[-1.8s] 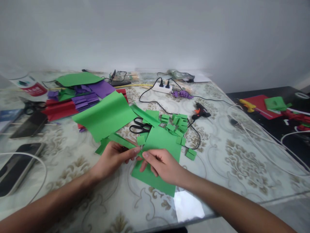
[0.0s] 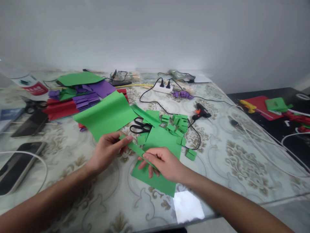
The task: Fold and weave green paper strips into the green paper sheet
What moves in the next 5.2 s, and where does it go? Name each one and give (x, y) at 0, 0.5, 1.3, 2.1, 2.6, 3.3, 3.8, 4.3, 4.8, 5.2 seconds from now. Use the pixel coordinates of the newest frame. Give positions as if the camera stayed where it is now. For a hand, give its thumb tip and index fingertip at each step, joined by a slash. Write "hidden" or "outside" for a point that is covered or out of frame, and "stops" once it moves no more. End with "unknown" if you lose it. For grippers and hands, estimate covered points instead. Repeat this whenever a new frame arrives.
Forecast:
folded green paper strip: (139, 152) (150, 167) (150, 167) (144, 160) (143, 157) (144, 159) (142, 159) (142, 158) (142, 155) (142, 158)
left hand: (132, 137)/(125, 149) (139, 145)/(131, 156) (138, 143)/(132, 153) (140, 148)/(136, 155) (135, 141)/(130, 151) (135, 141)/(131, 148) (142, 152)/(135, 163) (138, 147)/(133, 154) (131, 138)/(129, 143) (142, 151)/(135, 162)

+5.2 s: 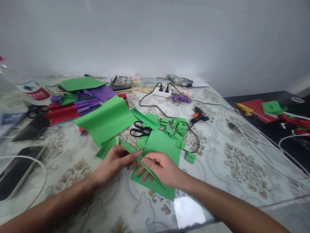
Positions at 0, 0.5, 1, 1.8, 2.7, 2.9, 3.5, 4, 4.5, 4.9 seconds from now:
folded green paper strip: (142, 162) (136, 151) (132, 149) (129, 145) (129, 145) (136, 153) (131, 148) (135, 155) (138, 154) (139, 152)
left hand: (142, 155)/(135, 166) (126, 137)/(122, 147) (137, 148)/(130, 159) (123, 133)/(120, 141) (125, 133)/(121, 143) (135, 144)/(130, 155) (129, 136)/(124, 146) (143, 156)/(134, 167) (123, 132)/(121, 134) (120, 129)/(121, 136)
right hand: (138, 159)/(139, 170) (141, 157)/(139, 168) (140, 157)/(140, 168) (142, 153)/(140, 165) (140, 157)/(144, 167) (139, 159)/(141, 169) (141, 157)/(143, 166) (138, 163)/(139, 170) (140, 162)/(142, 167) (142, 155)/(143, 164)

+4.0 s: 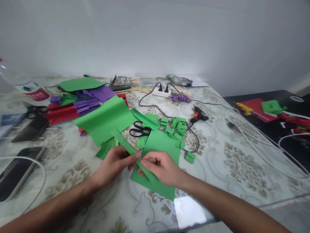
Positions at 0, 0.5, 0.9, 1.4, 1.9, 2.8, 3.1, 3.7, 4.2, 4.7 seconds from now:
folded green paper strip: (135, 155) (138, 154) (139, 152) (138, 154) (136, 153) (139, 161) (140, 163) (140, 167) stops
left hand: (142, 156)/(134, 167) (123, 132)/(120, 134) (120, 129)/(120, 136) (139, 155)/(141, 158) (141, 156)/(142, 156) (143, 158)/(139, 164) (143, 157)/(142, 156) (143, 155)/(142, 150) stops
right hand: (137, 163)/(139, 170) (140, 162)/(141, 167) (141, 155)/(142, 164) (141, 154)/(140, 167) (137, 164)/(138, 157) (134, 168)/(147, 165) (134, 169)/(147, 165) (134, 175)/(146, 158) stops

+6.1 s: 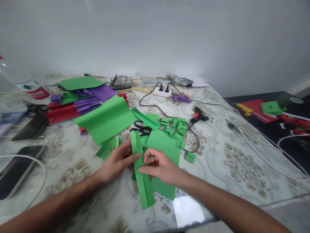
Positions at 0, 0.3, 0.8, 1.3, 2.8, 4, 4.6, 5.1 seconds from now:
folded green paper strip: (141, 168) (141, 168) (141, 168) (141, 168) (141, 161) (139, 155) (142, 153) (142, 157)
left hand: (144, 154)/(142, 151) (143, 154)/(142, 151) (143, 154)/(141, 151) (143, 155)/(142, 151) (136, 146)/(131, 130) (132, 152)/(138, 156) (141, 152)/(138, 151) (142, 157)/(139, 152)
right hand: (135, 172)/(146, 163) (134, 172)/(141, 165) (134, 172)/(139, 167) (135, 171)/(139, 168) (140, 169)/(139, 155) (144, 152)/(152, 150) (141, 161)/(147, 142) (139, 160)/(143, 155)

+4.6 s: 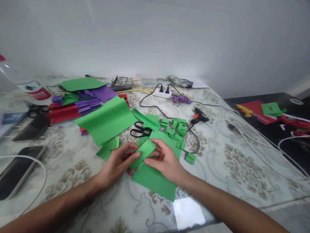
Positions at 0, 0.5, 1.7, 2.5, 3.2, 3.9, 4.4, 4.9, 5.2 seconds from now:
folded green paper strip: (142, 153) (142, 158) (144, 168) (145, 170) (147, 166) stops
left hand: (141, 153)/(138, 152) (142, 158)/(139, 153) (139, 154)/(137, 151) (139, 156)/(140, 154) (139, 155)/(140, 154) (140, 155)/(138, 159) (140, 155)/(138, 159) (139, 154)/(139, 152) (140, 155)/(139, 153)
right hand: (141, 162)/(147, 143) (139, 161)/(143, 156) (138, 165)/(142, 158) (140, 160)/(143, 161) (144, 157)/(144, 159) stops

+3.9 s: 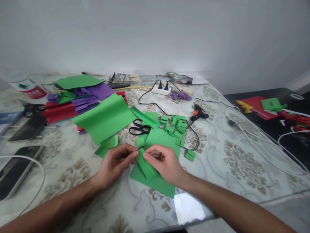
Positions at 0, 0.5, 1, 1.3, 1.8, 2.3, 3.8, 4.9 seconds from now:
folded green paper strip: (147, 164) (147, 165) (146, 164) (145, 164) (145, 166) (145, 166) (141, 162) (134, 152)
left hand: (139, 153)/(138, 157) (139, 153)/(137, 157) (138, 152)/(138, 150) (139, 153)/(138, 151) (138, 156)/(139, 154) (138, 155)/(139, 154) (134, 149)/(133, 153) (126, 139)/(125, 144)
right hand: (143, 155)/(144, 157) (142, 154)/(144, 156) (142, 153)/(144, 155) (142, 154)/(144, 156) (142, 155)/(144, 155) (141, 156)/(145, 155) (136, 163)/(143, 160) (140, 158)/(147, 160)

